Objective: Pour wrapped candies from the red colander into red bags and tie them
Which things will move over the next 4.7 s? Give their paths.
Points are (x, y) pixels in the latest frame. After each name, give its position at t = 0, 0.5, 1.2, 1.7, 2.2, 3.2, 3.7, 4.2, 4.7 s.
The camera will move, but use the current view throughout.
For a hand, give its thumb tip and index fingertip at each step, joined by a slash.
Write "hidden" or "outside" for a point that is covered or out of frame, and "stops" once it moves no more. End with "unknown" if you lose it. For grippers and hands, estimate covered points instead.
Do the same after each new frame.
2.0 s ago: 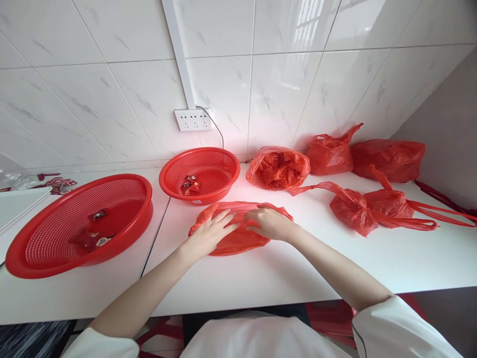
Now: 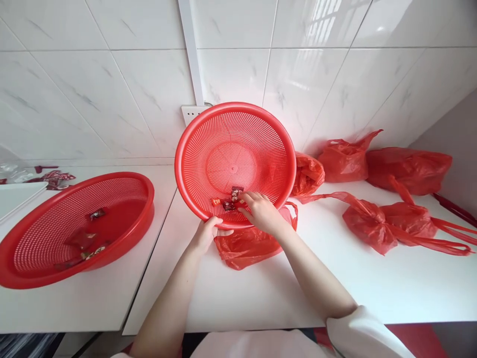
small red colander: (235, 165) (232, 162) (243, 165) (227, 165) (225, 165) (235, 161) (217, 160) (242, 162) (239, 166)
red wrapped candy: (233, 214) (235, 213) (238, 211) (240, 209) (249, 207) (254, 226) (256, 235) stops
dark wrapped candy: (227, 205) (227, 205) (227, 205) (227, 205) (227, 205) (243, 216) (265, 212) (271, 231) (271, 231)
left hand: (224, 219)/(228, 211) (222, 217)/(227, 214) (229, 221)/(234, 212) (220, 216)/(228, 212) (220, 214)/(226, 210) (222, 218)/(228, 214) (216, 213)/(218, 206) (228, 220)/(231, 212) (227, 219)/(233, 215)
right hand: (240, 209)/(238, 199) (244, 225)/(239, 212) (233, 217)/(235, 198) (246, 215)/(239, 206) (252, 213)/(249, 213) (240, 224)/(229, 214) (272, 218)/(256, 213) (243, 210)/(237, 198) (237, 228)/(231, 216)

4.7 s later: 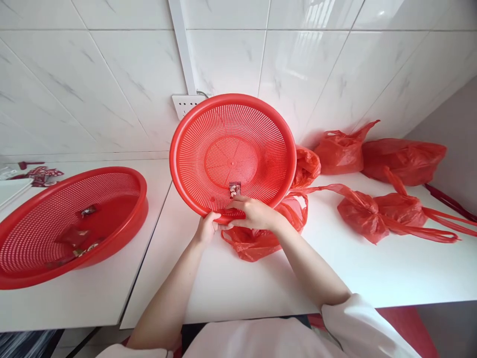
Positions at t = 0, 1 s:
right hand: (231, 222)/(226, 211) (256, 186)/(254, 186)

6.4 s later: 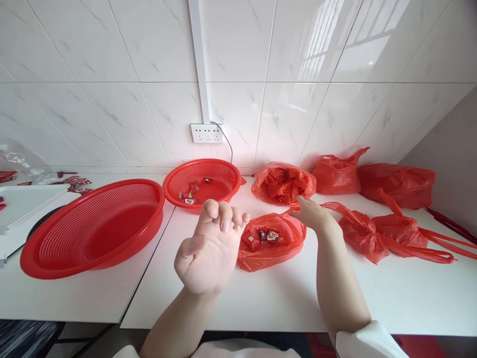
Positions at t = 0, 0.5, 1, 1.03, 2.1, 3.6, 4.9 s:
right hand: (293, 211)/(295, 204) (289, 211)/(291, 205) (291, 196)/(289, 194) (289, 195)/(286, 195) (252, 212)/(245, 214) (262, 207)/(263, 216) (268, 211)/(262, 209)

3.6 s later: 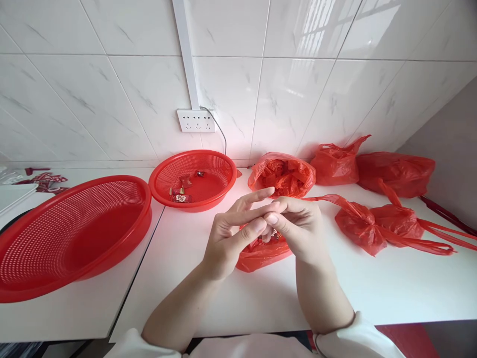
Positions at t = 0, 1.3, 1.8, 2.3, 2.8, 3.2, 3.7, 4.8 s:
red plastic bag: (262, 250) (262, 250) (262, 250) (261, 244) (249, 233) (243, 244) (233, 242) (235, 239)
left hand: (261, 222)/(276, 206) (242, 214)/(257, 220) (231, 238)/(219, 237) (203, 207)/(202, 213) (244, 223)/(245, 193) (243, 208)/(248, 223) (221, 189)/(252, 205) (247, 225)/(241, 190)
right hand: (265, 218)/(267, 228) (271, 219)/(264, 218) (297, 209)/(299, 193) (334, 169)/(297, 174) (281, 200)/(273, 199) (258, 218)/(244, 205) (258, 203)/(255, 203) (240, 197)/(230, 194)

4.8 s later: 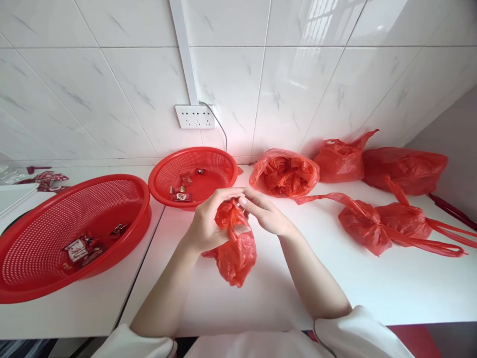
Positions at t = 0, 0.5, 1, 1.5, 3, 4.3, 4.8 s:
red plastic bag: (235, 245) (238, 231) (245, 212) (433, 254) stops
red bag stuffed with bags: (284, 173) (284, 173) (284, 173) (284, 173) (284, 173) (291, 164) (277, 182)
left hand: (248, 230)/(242, 193) (224, 194)/(222, 186) (190, 197)/(194, 172) (215, 213)/(215, 196) (216, 210)/(216, 201) (230, 223)/(233, 213) (234, 226)/(236, 217)
right hand: (240, 200)/(229, 196) (253, 202)/(252, 199) (292, 189)/(284, 185) (276, 196)/(269, 189) (315, 198)/(308, 186) (316, 167)/(301, 156) (300, 174)/(296, 167)

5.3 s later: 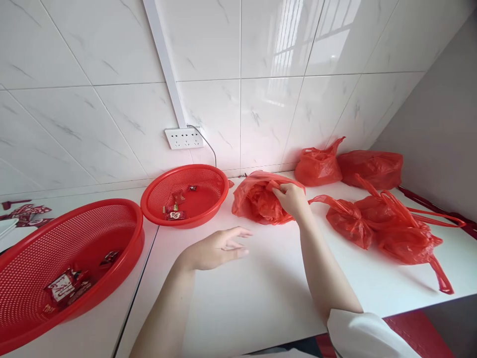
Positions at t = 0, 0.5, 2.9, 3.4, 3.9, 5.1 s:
red bag stuffed with bags: (266, 197) (251, 208) (263, 183) stops
red plastic bag: hidden hidden hidden (219, 232) (228, 259) (222, 259)
left hand: (247, 250)/(254, 235) (238, 211)/(237, 219) (304, 328)/(301, 325) unknown
right hand: (275, 188)/(282, 199) (252, 239)/(243, 235) unknown

